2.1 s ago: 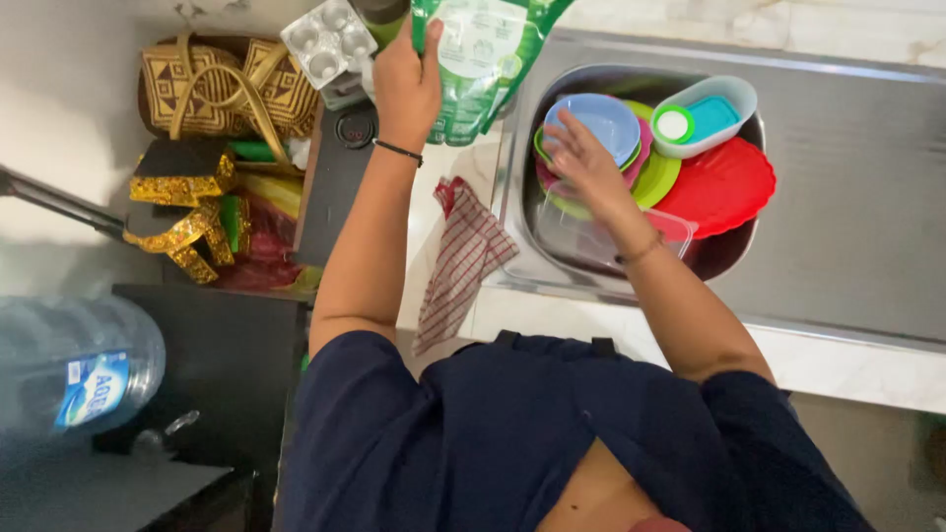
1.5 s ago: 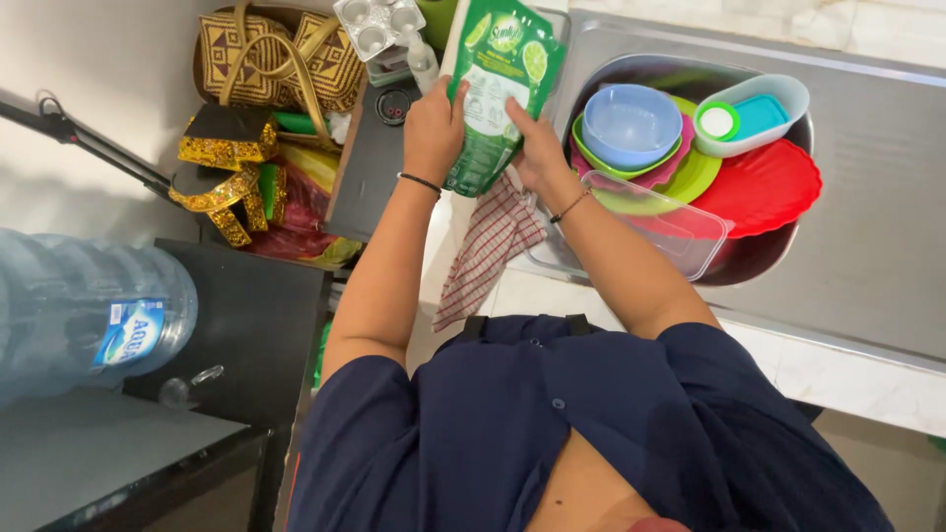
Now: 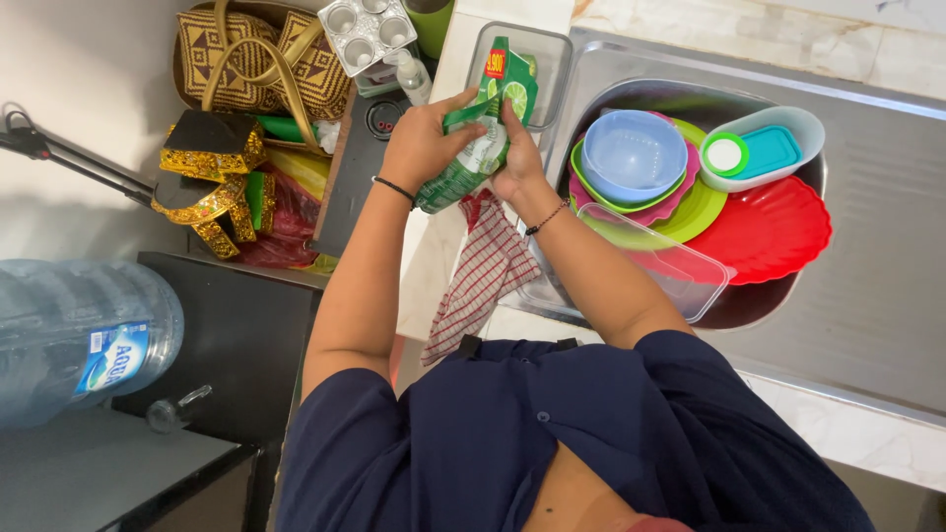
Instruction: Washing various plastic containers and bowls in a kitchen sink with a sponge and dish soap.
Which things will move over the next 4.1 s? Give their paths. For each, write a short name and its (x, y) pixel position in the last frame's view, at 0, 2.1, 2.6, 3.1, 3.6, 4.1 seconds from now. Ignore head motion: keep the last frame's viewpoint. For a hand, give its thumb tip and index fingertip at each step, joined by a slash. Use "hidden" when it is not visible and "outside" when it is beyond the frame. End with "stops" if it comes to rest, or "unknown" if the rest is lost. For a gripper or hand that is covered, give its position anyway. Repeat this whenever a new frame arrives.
green dish soap pouch: (473, 140) outside outside stops
clear square plastic container: (529, 71) (529, 71) (529, 71) (515, 104) (646, 171) (766, 140)
yellow and green sponge: hidden (485, 61) (485, 61) (497, 112) (635, 190) (772, 164)
dark green scouring pad: hidden (484, 92) (484, 92) (503, 147) (650, 224) (787, 196)
left hand: (484, 132)/(475, 89) (498, 189)/(478, 138) (496, 199)/(482, 150) (469, 181)/(439, 146) (598, 189)/(582, 152) (709, 161)/(667, 123)
right hand: (509, 101)/(481, 98) outside outside (562, 91)/(568, 88) (767, 38)/(761, 36) outside

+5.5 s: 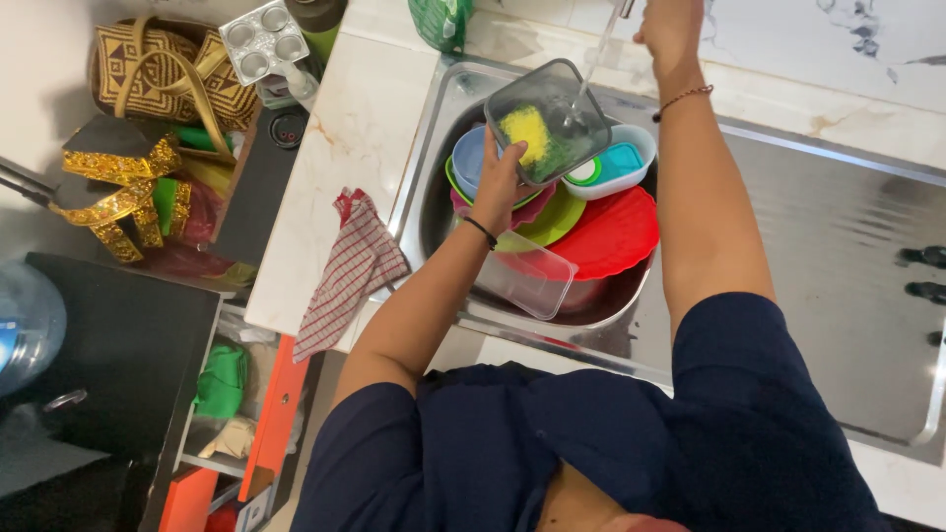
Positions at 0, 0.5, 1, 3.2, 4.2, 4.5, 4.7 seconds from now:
clear square plastic container: (547, 123) (544, 124) (467, 109) (220, 101) stops
yellow and green sponge: (525, 133) (520, 134) (448, 122) (50, 178) (324, 118) (326, 97) (317, 120)
dark green scouring pad: (550, 157) (547, 160) (475, 148) (242, 130) (242, 130) (242, 130) hidden
red and white checkered cloth: (350, 270) (350, 270) (350, 270) (350, 270) (386, 232) (382, 233) (379, 239)
chrome faucet handle: (631, 6) outside outside stops
left hand: (523, 146)/(498, 114) (518, 148)/(495, 118) (445, 133)/(421, 111) (101, 375)/(54, 312) (389, 261)/(395, 241) (389, 265)/(397, 244) (388, 271)/(395, 250)
right hand: outside/(646, 8) outside (672, 7)/(651, 19) (568, 116)/(582, 61) (421, 133)/(408, 115) (398, 113)/(411, 107) (396, 141)/(391, 108)

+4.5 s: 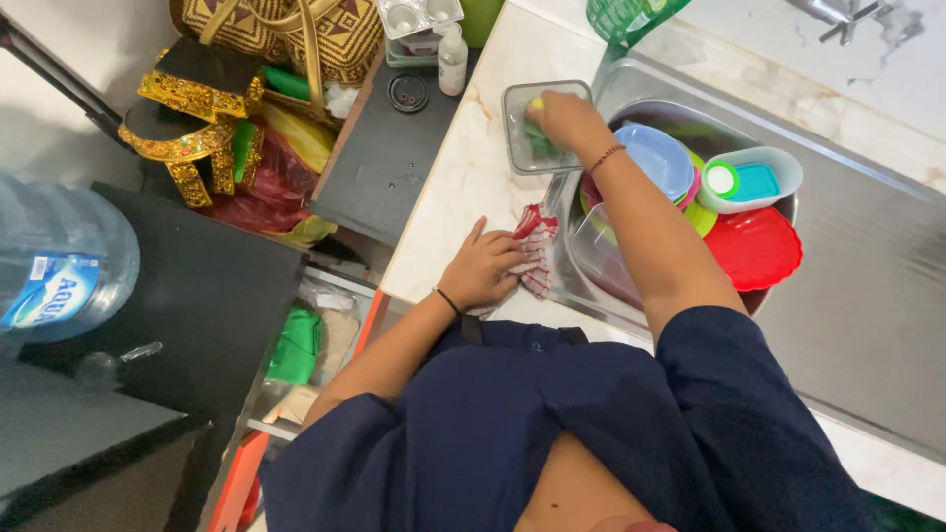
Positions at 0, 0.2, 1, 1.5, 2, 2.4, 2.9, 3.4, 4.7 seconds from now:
clear square plastic container: (544, 127) (544, 127) (548, 128) (544, 132) (544, 127) (540, 130) (546, 130) (548, 118) (625, 155)
yellow and green sponge: (537, 109) (531, 136) (524, 149) (538, 130) (536, 129) (543, 111) (587, 114) (762, 275) outside
dark green scouring pad: (540, 143) hidden hidden hidden hidden hidden (562, 141) (721, 288) outside
clear rectangular plastic lid: (603, 251) (603, 251) (603, 251) (603, 251) (603, 251) (603, 251) (603, 251) (603, 251) (742, 344)
red and white checkered cloth: (529, 254) (531, 262) (496, 307) stops
left hand: (513, 282)/(525, 261) (511, 289)/(524, 269) (529, 198)/(523, 181) (526, 196)/(517, 189) (527, 193)/(517, 185) (526, 190)/(515, 183) (524, 182)/(515, 176) (554, 176)/(554, 134) (669, 310)/(683, 280)
right hand: (533, 116)/(543, 111) (529, 147)/(529, 110) (518, 169)/(515, 144) (527, 143)/(532, 127) (537, 160)/(527, 135) (525, 129)/(543, 122) (561, 134)/(563, 108) (718, 263)/(741, 239) (782, 293)/(805, 262)

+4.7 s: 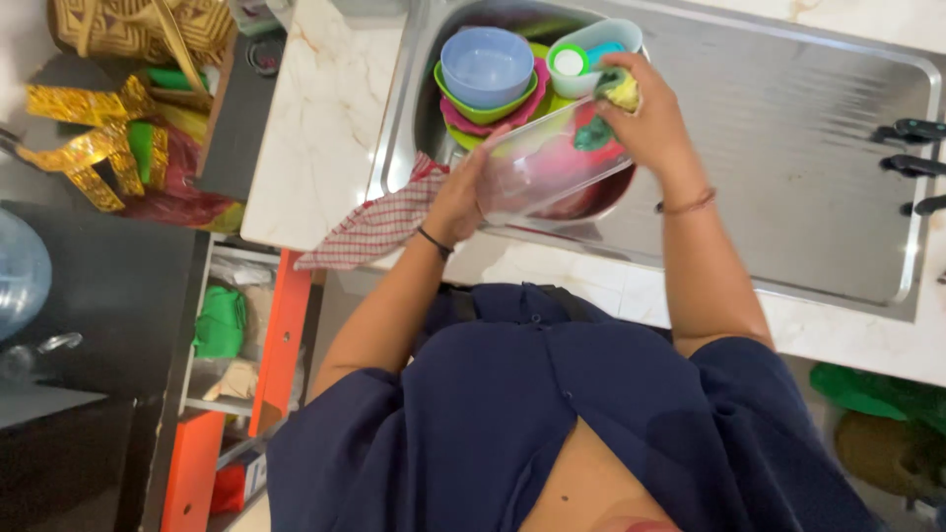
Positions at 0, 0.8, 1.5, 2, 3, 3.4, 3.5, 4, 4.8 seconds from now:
yellow and green sponge: (619, 90) (500, 182) (602, 105) (567, 151) (507, 196) (508, 179) (485, 200) (458, 199) (554, 191)
dark green scouring pad: (593, 136) (581, 122) (571, 110) hidden hidden hidden hidden hidden hidden
clear rectangular plastic lid: (550, 160) (542, 136) (537, 188) (548, 168) (584, 153) (534, 159) (538, 148) (500, 157) (502, 138)
left hand: (486, 150)/(510, 126) (460, 148)/(491, 129) (466, 171)/(500, 154) (465, 149)/(504, 137) (475, 163)/(511, 140) (448, 172)/(480, 144) (438, 172)/(478, 151) (413, 168)/(450, 145) (410, 150)/(444, 136)
right hand: (601, 110)/(609, 67) (496, 184)/(508, 126) (599, 89)/(598, 84) (533, 175)/(564, 122) (508, 230)/(509, 188) (508, 201)/(510, 157) (491, 214)/(484, 175) (465, 217)/(453, 181) (537, 181)/(536, 161)

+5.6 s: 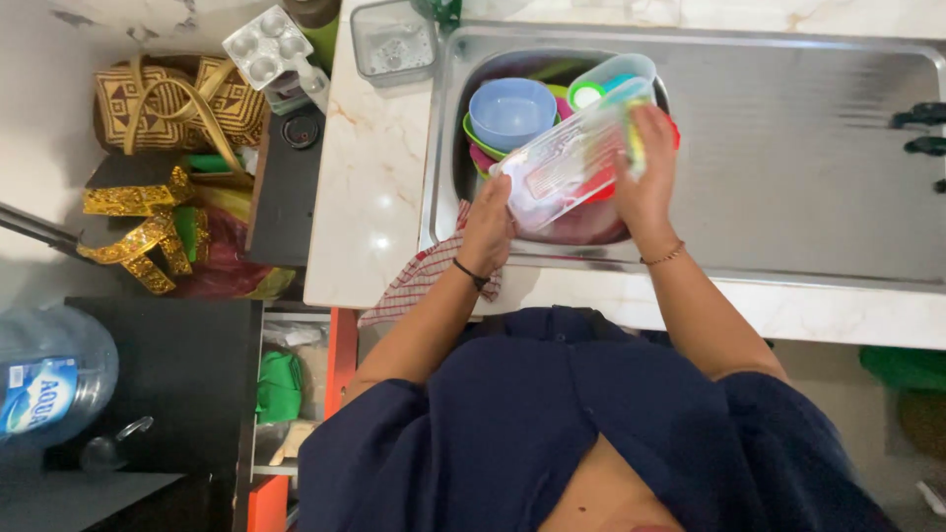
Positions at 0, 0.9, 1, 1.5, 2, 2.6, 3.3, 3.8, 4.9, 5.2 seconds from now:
yellow and green sponge: (636, 140) (580, 155) (527, 191) (512, 165) (602, 195) (619, 179) (593, 138) (569, 101) (554, 183) (617, 128)
dark green scouring pad: hidden hidden (597, 192) (590, 184) (586, 177) hidden hidden (541, 118) (389, 50) (389, 50)
clear rectangular plastic lid: (569, 158) (548, 137) (556, 132) (572, 156) (504, 154) (488, 169) (490, 173) (488, 179) (538, 175) (573, 175)
left hand: (505, 175)/(520, 155) (479, 165)/(497, 146) (479, 166)/(497, 147) (495, 175)/(514, 163) (438, 189)/(450, 171) (424, 213)/(434, 196) (423, 210)/(436, 194) (421, 211)/(438, 194) (478, 200)/(496, 176) (509, 199)/(523, 175)
right hand: (616, 154)/(627, 116) (559, 195)/(555, 163) (542, 217)/(533, 186) (528, 195)/(523, 166) (588, 197)/(607, 186) (608, 189)/(613, 178) (572, 185)/(574, 178) (554, 120)/(556, 115) (535, 208)/(543, 175) (591, 161)/(607, 110)

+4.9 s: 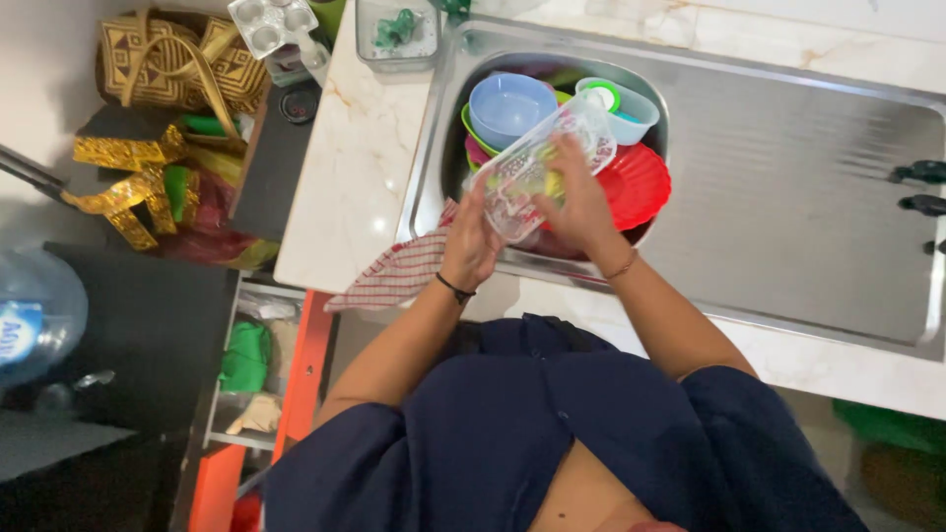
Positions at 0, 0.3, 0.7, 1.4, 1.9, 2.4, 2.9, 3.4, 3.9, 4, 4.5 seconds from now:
yellow and green sponge: (554, 174) (624, 125) (608, 146) (534, 210) (539, 199) (612, 169) (693, 137) (653, 94) (595, 140) (544, 185) (521, 209)
clear rectangular plastic lid: (540, 166) (575, 168) (574, 176) (579, 160) (572, 172) (637, 107) (604, 156) (607, 150) (579, 155) (591, 151) (571, 154)
left hand: (476, 184)/(497, 162) (509, 186)/(525, 163) (516, 192)/(533, 171) (502, 191)/(520, 171) (496, 188)/(511, 171) (536, 187)/(534, 167) (541, 174)/(541, 145) (545, 174)/(556, 146) (515, 187)/(527, 159) (517, 189)/(529, 162) (493, 188)/(506, 163)
right hand: (533, 198)/(545, 165) (594, 156)/(615, 106) (584, 174)/(596, 127) (531, 249)/(523, 205) (551, 227)/(536, 202) (613, 162)/(613, 146) (683, 138)/(694, 122) (622, 143)/(631, 95) (577, 179)/(582, 130) (547, 227)/(538, 182) (529, 247)/(513, 218)

